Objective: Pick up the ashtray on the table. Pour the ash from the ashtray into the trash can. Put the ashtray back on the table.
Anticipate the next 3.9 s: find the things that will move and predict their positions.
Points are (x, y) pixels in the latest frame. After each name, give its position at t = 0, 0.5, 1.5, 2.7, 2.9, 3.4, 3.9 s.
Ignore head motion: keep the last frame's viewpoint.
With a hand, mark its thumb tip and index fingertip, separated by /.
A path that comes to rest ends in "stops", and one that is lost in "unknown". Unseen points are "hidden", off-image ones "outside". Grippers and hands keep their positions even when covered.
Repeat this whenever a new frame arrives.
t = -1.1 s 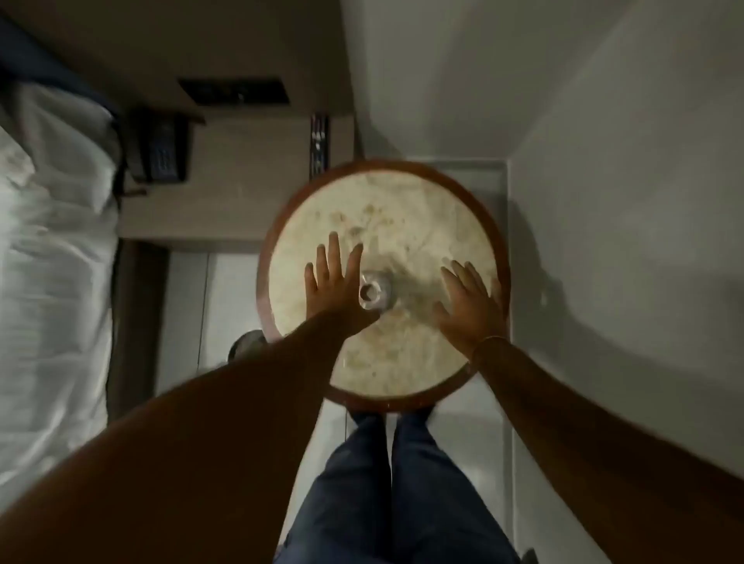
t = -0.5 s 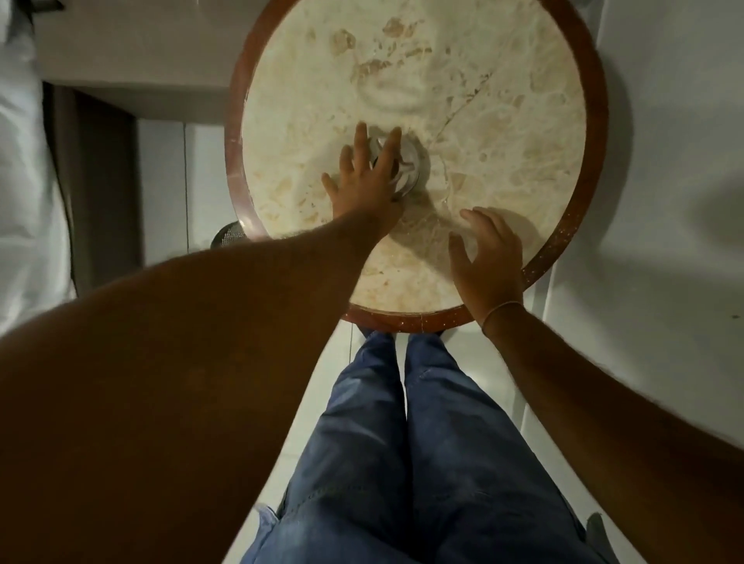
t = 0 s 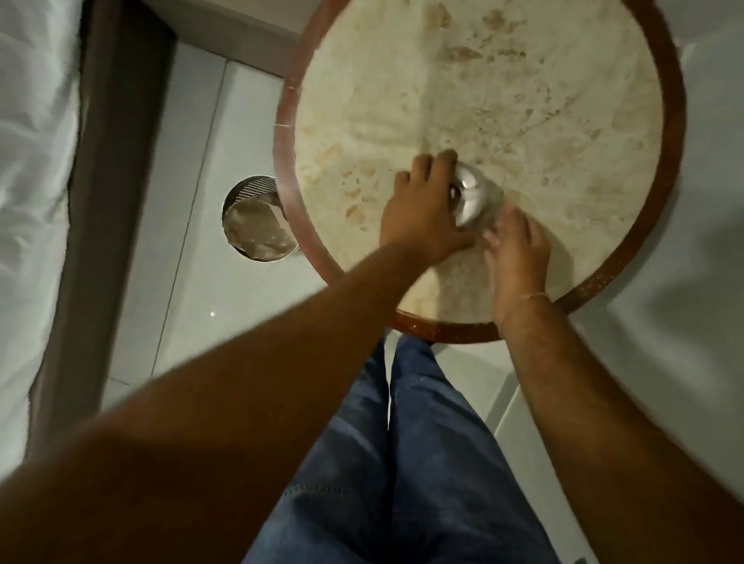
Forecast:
metal ashtray lid with center hole: (460, 194) (303, 281) (134, 368) (127, 356) (126, 311) (287, 227) (460, 176)
metal ashtray bowl: (481, 199) (347, 277) (206, 218) (173, 216) (197, 236) (327, 227) (476, 189)
left hand: (474, 234)/(446, 157) (360, 307)/(300, 240) (196, 355)/(137, 349) (184, 345)/(135, 337) (184, 305)/(131, 289) (344, 256)/(286, 189) (481, 230)/(462, 143)
right hand: (507, 210)/(495, 206) (324, 237)/(309, 269) (187, 235)/(202, 196) (150, 229)/(169, 182) (169, 199)/(204, 226) (316, 192)/(303, 221) (503, 166)/(451, 175)

